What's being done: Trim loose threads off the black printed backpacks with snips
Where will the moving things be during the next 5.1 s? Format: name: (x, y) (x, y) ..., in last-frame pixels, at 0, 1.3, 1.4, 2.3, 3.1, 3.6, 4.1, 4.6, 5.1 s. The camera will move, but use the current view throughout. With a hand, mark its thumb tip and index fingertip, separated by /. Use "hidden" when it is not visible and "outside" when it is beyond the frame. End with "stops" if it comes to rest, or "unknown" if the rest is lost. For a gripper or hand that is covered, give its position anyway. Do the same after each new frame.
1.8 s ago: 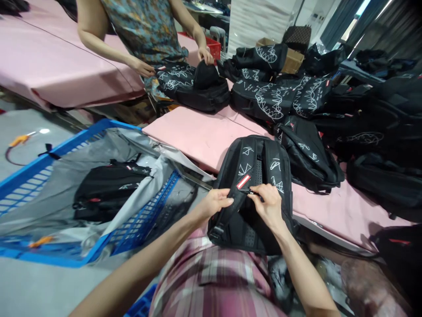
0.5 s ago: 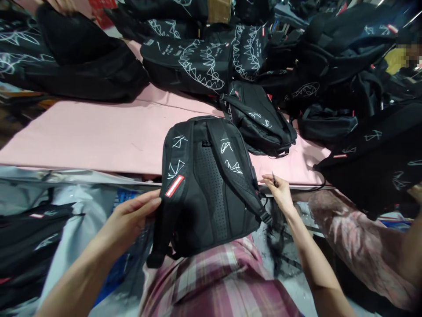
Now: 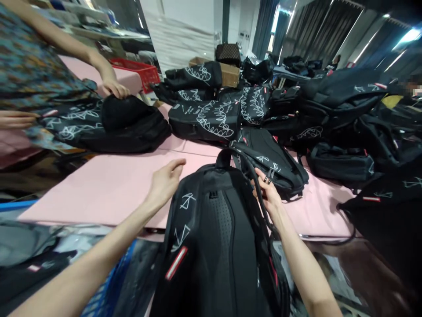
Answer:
black printed backpack: (218, 247) (222, 207) (222, 208) (227, 256) (226, 255) (213, 233) (213, 241) (209, 248) (215, 259)
small black thread snips: (268, 177) hidden hidden hidden (270, 218) (272, 222) (278, 223) (227, 181) (232, 231)
left hand: (183, 168)/(186, 163) (243, 156)/(237, 160) (243, 158)/(239, 161) (256, 208)/(250, 218) (222, 232)/(222, 213) (165, 166)/(169, 172) unknown
right hand: (256, 182)/(254, 172) (263, 172)/(253, 181) (262, 175)/(254, 182) (258, 192)/(256, 206) (262, 218)/(258, 218) (265, 219)/(263, 212) (267, 222)/(270, 208) (233, 183)/(225, 180) (225, 220)/(231, 226)

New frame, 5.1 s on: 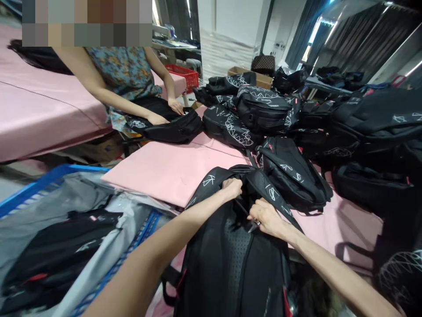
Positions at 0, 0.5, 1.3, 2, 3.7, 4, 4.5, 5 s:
black printed backpack: (236, 247) (242, 260) (247, 251) (246, 249) (252, 272) (257, 280) (249, 273) (250, 271)
small black thread snips: (254, 226) (268, 244) (269, 201) (260, 205) (274, 280) (282, 242) hidden hidden
left hand: (241, 192)/(237, 194) (243, 219)/(243, 220) (251, 209)/(249, 213) (249, 209)/(250, 213) unknown
right hand: (249, 215)/(254, 221) (273, 234)/(261, 232) (274, 204)/(272, 197) (261, 208)/(259, 206) (282, 286)/(277, 275) (285, 250)/(280, 241) (275, 244)/(273, 243) (277, 240)/(274, 238)

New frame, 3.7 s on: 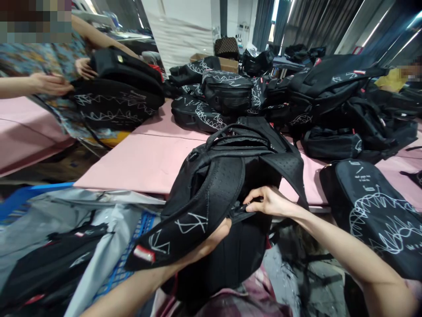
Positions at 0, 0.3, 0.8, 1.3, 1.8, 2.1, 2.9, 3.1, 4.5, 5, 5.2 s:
black printed backpack: (224, 207) (227, 210) (224, 211) (223, 209) (222, 208) (223, 209) (214, 189) (211, 191) (222, 203) (225, 203) (226, 207)
small black thread snips: (241, 209) (245, 183) hidden hidden hidden hidden hidden (292, 195) (189, 272) (271, 220) (274, 225)
right hand: (246, 209)/(245, 206) (246, 186)/(245, 184) (241, 186)/(241, 188) (241, 182)/(241, 184) (240, 183)/(240, 187) (240, 190)/(242, 193) (260, 181)/(258, 177) (278, 197)/(277, 200) (198, 272)/(199, 274) (266, 220)/(265, 222) (270, 220)/(268, 221)

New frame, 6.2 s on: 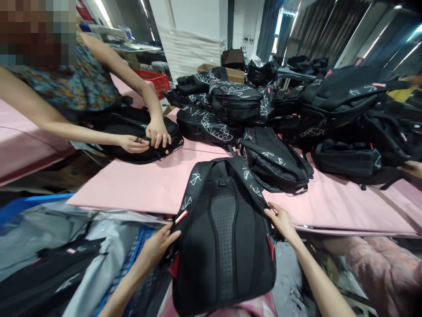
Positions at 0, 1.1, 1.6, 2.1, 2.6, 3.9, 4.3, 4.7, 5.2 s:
black printed backpack: (224, 236) (229, 238) hidden hidden hidden (54, 297) stops
black printed backpack: (278, 159) (278, 159) (278, 159) (273, 161) (271, 166) hidden (221, 244) (220, 240) (224, 244)
small black thread snips: (273, 210) hidden hidden hidden hidden hidden hidden (248, 209) (254, 269)
left hand: (178, 228)/(174, 224) (177, 219)/(174, 214) unknown

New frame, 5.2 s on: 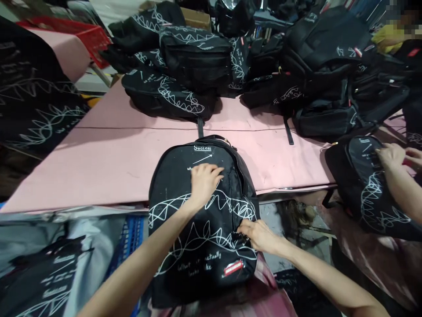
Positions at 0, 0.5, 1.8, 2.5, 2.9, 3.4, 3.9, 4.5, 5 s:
black printed backpack: (202, 220) (210, 217) (207, 220) (206, 218) (206, 217) (202, 212) (207, 211) (205, 211) (196, 196)
small black thread snips: (237, 234) (255, 206) (253, 178) (253, 170) (258, 173) (245, 228) (252, 238) (277, 254) (271, 235)
left hand: (219, 176)/(222, 171) (233, 171)/(228, 177) (234, 176)/(231, 179) (242, 181)/(237, 191) (275, 298)/(284, 299) (223, 248)/(228, 243) (224, 243)/(232, 230) (244, 272)/(245, 256) (254, 240)/(254, 249)
right hand: (253, 237)/(238, 234) (248, 209)/(244, 206) (248, 178)/(250, 171) (243, 173)/(242, 173) (250, 176)/(249, 172) (246, 231)/(242, 226) (250, 239)/(248, 242) (266, 249)/(261, 246) (261, 238)/(261, 228)

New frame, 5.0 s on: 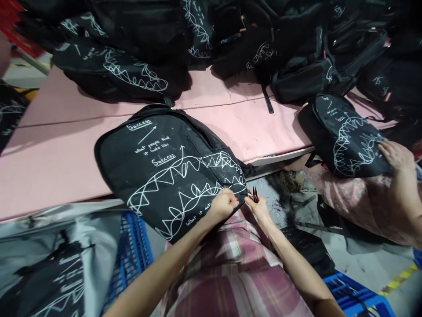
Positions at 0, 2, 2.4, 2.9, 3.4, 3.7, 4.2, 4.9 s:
black printed backpack: (173, 172) (174, 177) (174, 177) (174, 176) (174, 179) stops
small black thread snips: (255, 195) (251, 207) (245, 203) (258, 196) (252, 188) (248, 190) (244, 192) (242, 194)
left hand: (238, 201)/(237, 208) (240, 191)/(237, 194) (240, 191)/(236, 193) (221, 210)/(217, 226) (219, 212)/(219, 224) (219, 211)/(219, 224) (218, 211)/(218, 223) (215, 211)/(216, 224)
right hand: (245, 198)/(246, 192) (246, 208)/(247, 203) (242, 204)/(244, 201) (255, 198)/(252, 193) (246, 194)/(244, 192) (243, 196)/(241, 194) (240, 197)/(237, 196) (238, 199)/(236, 197)

